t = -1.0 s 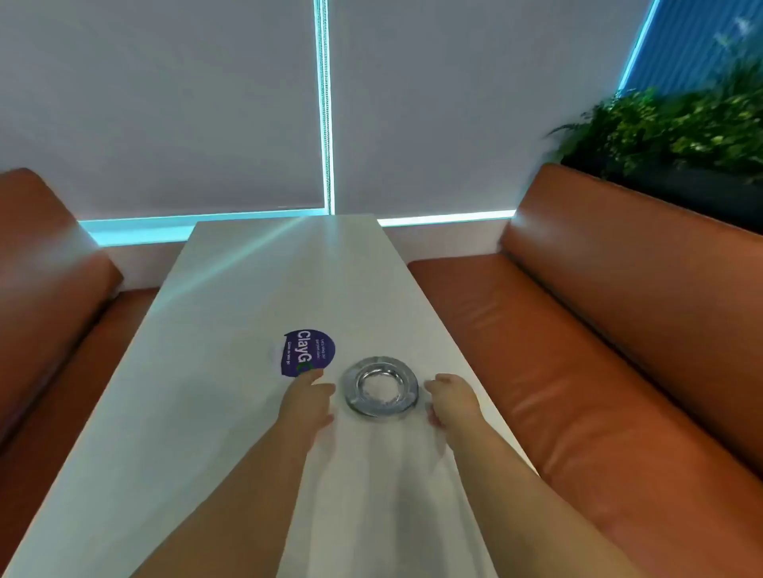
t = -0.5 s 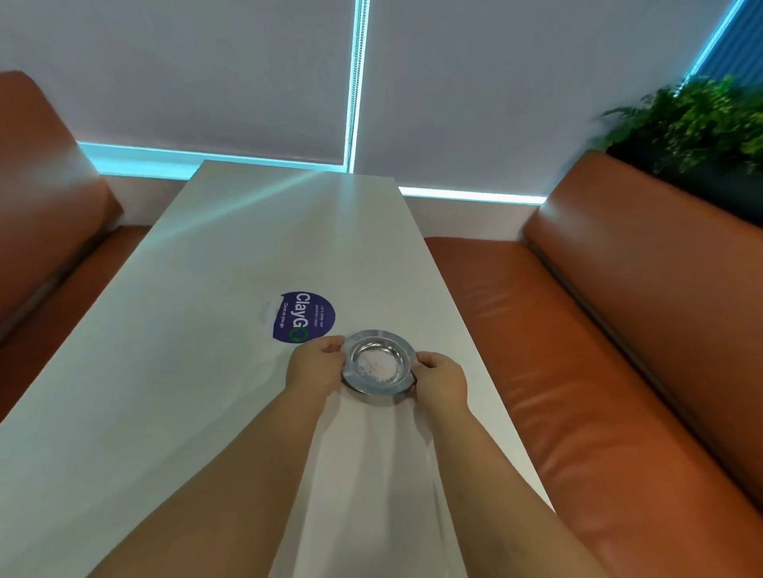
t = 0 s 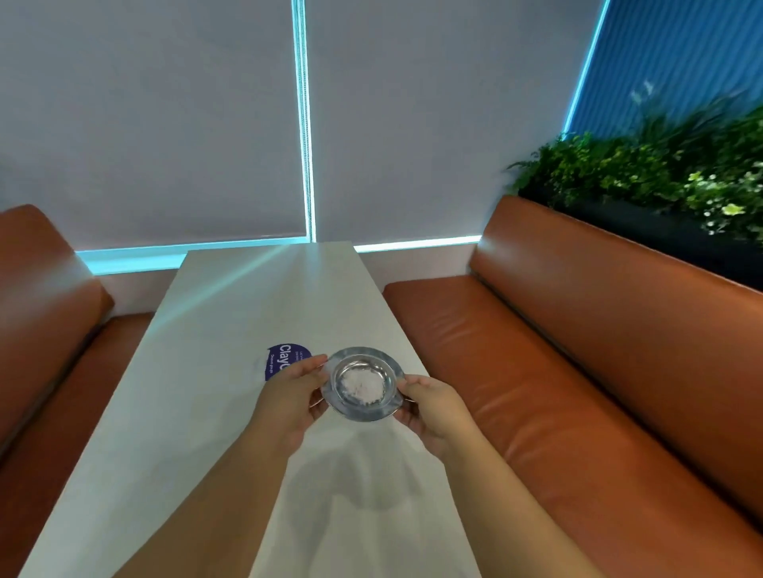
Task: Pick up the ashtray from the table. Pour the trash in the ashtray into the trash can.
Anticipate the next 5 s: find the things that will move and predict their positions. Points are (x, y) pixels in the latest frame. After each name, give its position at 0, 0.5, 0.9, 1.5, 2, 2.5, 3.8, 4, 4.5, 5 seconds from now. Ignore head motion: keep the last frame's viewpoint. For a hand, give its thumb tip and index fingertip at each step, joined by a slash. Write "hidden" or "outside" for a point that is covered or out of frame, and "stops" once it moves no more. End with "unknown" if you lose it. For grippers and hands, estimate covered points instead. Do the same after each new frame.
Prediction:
round metal ashtray: (362, 384) outside outside outside outside outside outside outside outside outside
left hand: (326, 374)/(328, 359) (510, 573)/(511, 537) outside outside outside outside outside outside stops
right hand: (394, 382)/(386, 383) outside outside outside outside outside outside outside outside outside

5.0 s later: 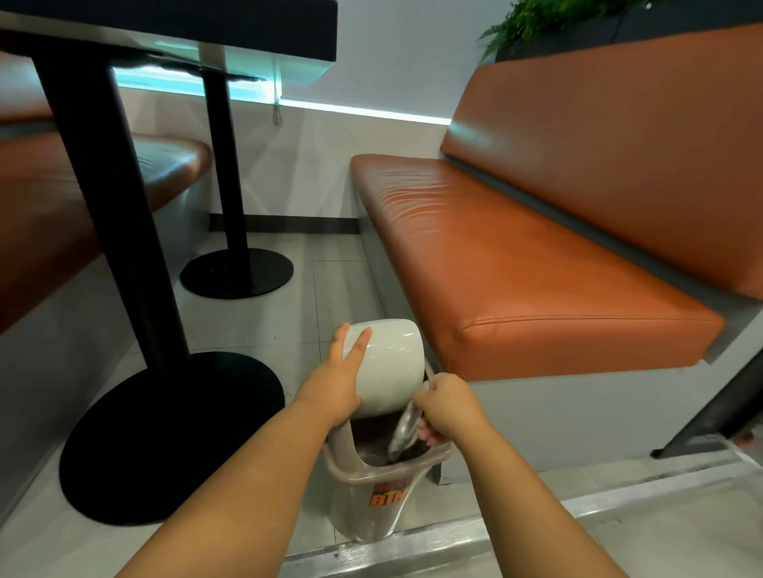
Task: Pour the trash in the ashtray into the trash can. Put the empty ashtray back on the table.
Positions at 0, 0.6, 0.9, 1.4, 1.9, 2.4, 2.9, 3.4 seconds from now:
round metal ashtray: (407, 428) (423, 405) (416, 380) (431, 305) outside outside outside (162, 22)
white trash can swing lid: (383, 366) (382, 393) (385, 408) (391, 396) hidden hidden hidden hidden
left hand: (356, 399)/(366, 325) (375, 381)/(361, 332) (375, 333)/(358, 328) (388, 289)/(401, 290) outside outside outside (133, 15)/(142, 4)
right hand: (422, 398)/(421, 405) (448, 393)/(459, 400) (445, 374)/(449, 383) (466, 302)/(458, 316) outside outside outside (196, 23)/(192, 35)

